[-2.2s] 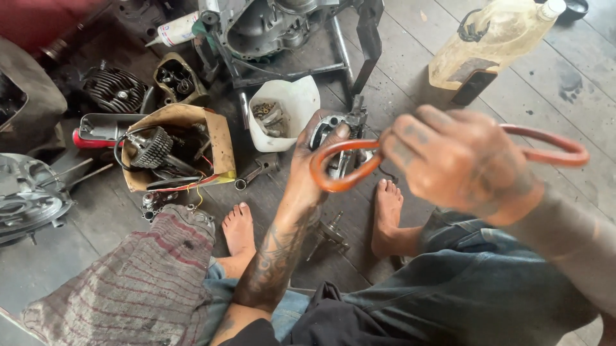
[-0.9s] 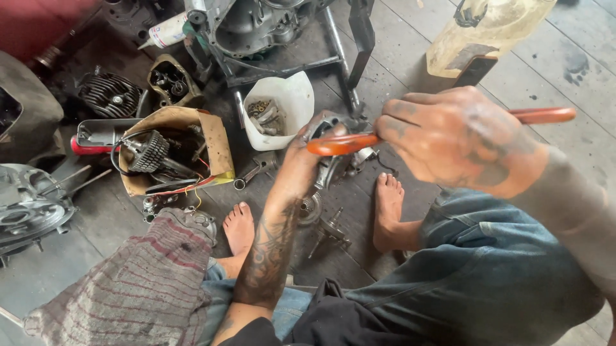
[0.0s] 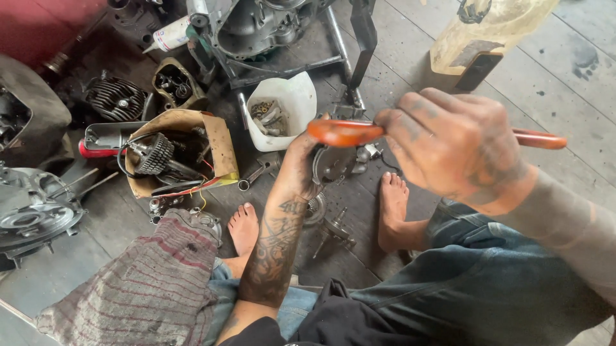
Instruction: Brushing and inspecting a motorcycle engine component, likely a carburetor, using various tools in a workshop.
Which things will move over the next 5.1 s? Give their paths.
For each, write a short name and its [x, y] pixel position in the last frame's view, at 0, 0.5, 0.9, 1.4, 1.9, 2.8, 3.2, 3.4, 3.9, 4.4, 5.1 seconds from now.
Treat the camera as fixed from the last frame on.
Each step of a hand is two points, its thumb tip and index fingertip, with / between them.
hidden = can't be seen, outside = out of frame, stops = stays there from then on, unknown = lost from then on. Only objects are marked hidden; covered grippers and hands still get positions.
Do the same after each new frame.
orange-handled scissors: [438, 136] [426, 146] [433, 123] [440, 124] [424, 152] [431, 125] [385, 142] [380, 143] [370, 146] [391, 145] [421, 127]
grey metal engine component: [333, 157] [337, 146] [337, 164] [320, 152] [329, 155] [324, 149] [314, 142] [302, 141] [306, 147] [319, 151] [337, 150]
left hand: [318, 131]/[336, 122] [326, 128]/[341, 123] [342, 148]/[352, 129] [307, 126]/[326, 118] [333, 137]/[346, 132] [307, 125]/[327, 117] [299, 141]/[310, 100] [298, 146]/[308, 111] [305, 155]/[295, 118] [325, 162]/[316, 122] [311, 123]/[342, 119]
right hand: [387, 118]/[390, 119] [380, 121]/[377, 125] [401, 143]/[393, 134] [410, 136]/[413, 124] [378, 120]/[381, 124] [411, 141]/[412, 127] [379, 158]/[374, 137] [374, 159]/[372, 136] [363, 158]/[357, 138] [367, 154]/[360, 138] [399, 132]/[394, 116]

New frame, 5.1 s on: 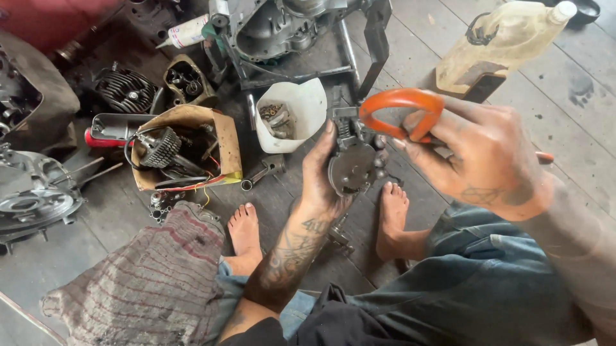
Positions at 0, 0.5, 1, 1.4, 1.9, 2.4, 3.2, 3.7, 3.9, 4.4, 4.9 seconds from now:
orange-handled scissors: [438, 136] [443, 137] [460, 125] [458, 138] [453, 133] [459, 108] [430, 116] [437, 114] [443, 116] [440, 128] [431, 137]
grey metal engine component: [351, 154] [359, 162] [376, 166] [371, 165] [362, 159] [366, 152] [341, 158] [344, 161] [342, 156] [360, 155] [360, 158]
left hand: [328, 126]/[358, 125] [338, 134]/[370, 130] [362, 143]/[390, 143] [360, 145]/[385, 140] [352, 149]/[358, 130] [358, 165]/[360, 110] [327, 164]/[347, 114] [330, 160]/[352, 118] [320, 148]/[344, 111] [333, 146]/[359, 108] [329, 153]/[362, 112]
right hand: [415, 140]/[413, 124] [410, 140]/[413, 126] [426, 129]/[432, 113] [429, 133]/[428, 119] [434, 136]/[431, 120] [434, 123]/[444, 110] [412, 138]/[418, 126] [418, 133]/[424, 121] [424, 134]/[430, 119] [421, 149]/[420, 130] [411, 160]/[407, 149]

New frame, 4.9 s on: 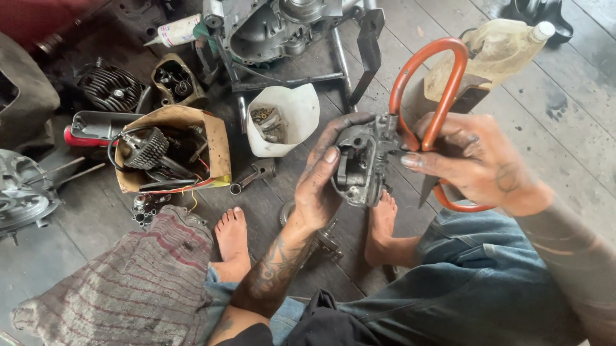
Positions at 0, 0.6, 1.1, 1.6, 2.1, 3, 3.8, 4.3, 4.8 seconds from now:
orange-handled scissors: [435, 144] [458, 130] [394, 183] [350, 192] [326, 202] stops
grey metal engine component: [365, 161] [350, 157] [338, 161] [329, 152] [324, 152] [337, 149] [328, 149] [308, 128] [288, 159]
left hand: [336, 156]/[367, 115] [321, 137]/[358, 116] [306, 129]/[320, 127] [293, 127]/[311, 121] [289, 134]/[324, 107] [319, 169]/[328, 124] [306, 144]/[328, 90] [286, 128]/[284, 85] [269, 175]/[285, 96]
right hand: [413, 165]/[409, 155] [437, 150]/[438, 133] [367, 175]/[369, 166] [356, 139]/[355, 135] [372, 146]/[375, 134] [350, 155]/[371, 155] [383, 107]/[383, 103] [334, 201]/[335, 182] [350, 138]/[346, 132]

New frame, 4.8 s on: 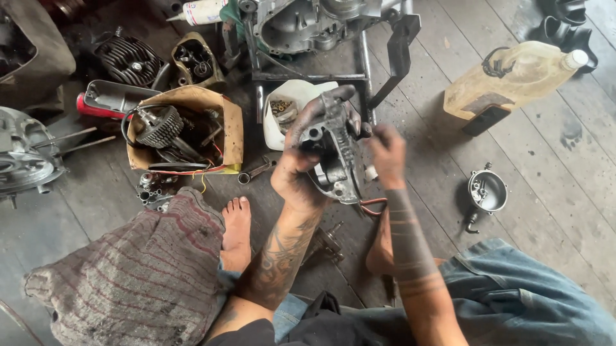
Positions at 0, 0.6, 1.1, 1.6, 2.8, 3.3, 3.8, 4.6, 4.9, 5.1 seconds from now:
grey metal engine component: [333, 152] [355, 159] [356, 176] [352, 190] [373, 177] [368, 191] [366, 192] [355, 182] [352, 186] [354, 193]
left hand: [312, 166]/[338, 87] [362, 189]/[372, 107] [337, 206]/[359, 126] [345, 230]/[354, 162] [359, 180]/[389, 151] [356, 226]/[376, 170] [341, 209]/[373, 171] [331, 196]/[358, 157] [333, 207]/[362, 166] [339, 220]/[364, 175]
right hand: [371, 139]/[368, 133] [374, 175]/[390, 160] [356, 210]/[384, 164] [337, 224]/[378, 153] [377, 222]/[390, 169] [356, 226]/[394, 163] [359, 224]/[388, 176] [341, 214]/[376, 158] [349, 210]/[377, 167] [353, 214]/[377, 174]

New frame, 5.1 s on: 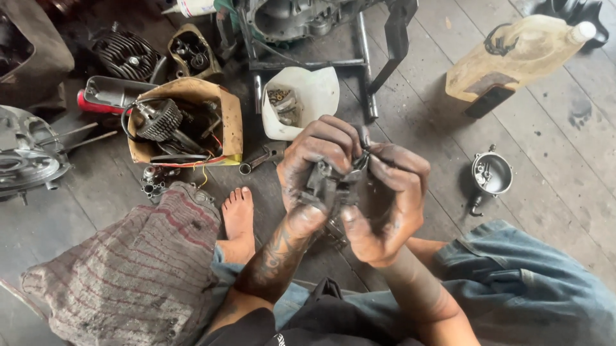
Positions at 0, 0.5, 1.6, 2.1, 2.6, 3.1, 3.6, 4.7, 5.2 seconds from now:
grey metal engine component: [339, 186] [328, 173] [339, 167] [339, 168] [340, 169] [358, 173] [352, 175] [360, 181] [367, 184]
left hand: [321, 213]/[349, 168] [316, 190]/[337, 151] [329, 185]/[346, 146] [325, 173]/[348, 144] [321, 176]/[347, 146] [358, 191]/[370, 155] [341, 181]/[358, 153] [356, 163]/[389, 157] [359, 159]/[388, 156]
right hand: [338, 207]/[364, 166] [330, 196]/[352, 157] [340, 191]/[369, 163] [341, 205]/[362, 149] [335, 198]/[366, 149] [349, 183]/[367, 176] [340, 180]/[358, 170] [358, 198]/[371, 176] [356, 189]/[366, 172]

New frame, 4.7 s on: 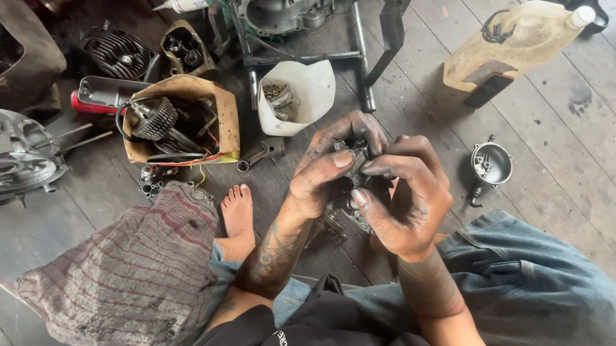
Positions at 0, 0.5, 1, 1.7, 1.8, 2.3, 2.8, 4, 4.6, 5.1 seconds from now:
orange-handled scissors: hidden hidden [363, 185] [357, 186] [356, 184] [436, 115] [438, 138] [474, 151] [493, 166] [451, 151]
grey metal engine component: [354, 178] [362, 180] [304, 128] [306, 121] [308, 118] [316, 144] [340, 164] [357, 202] [366, 196] [366, 197]
left hand: [349, 160]/[384, 152] [353, 155]/[384, 150] [259, 87]/[300, 88] [278, 88]/[295, 71] [282, 92]/[297, 78] [299, 113]/[339, 88] [325, 125]/[356, 103] [370, 158]/[392, 156] [368, 154]/[389, 150] [372, 158]/[412, 171]
right hand: [353, 195]/[366, 172] [351, 185]/[362, 167] [398, 135]/[394, 130] [354, 196]/[360, 182] [359, 196]/[361, 186] [429, 135]/[434, 85] [427, 141]/[424, 124] [469, 170]/[446, 153] [428, 207]/[453, 172] [435, 171]/[436, 162]

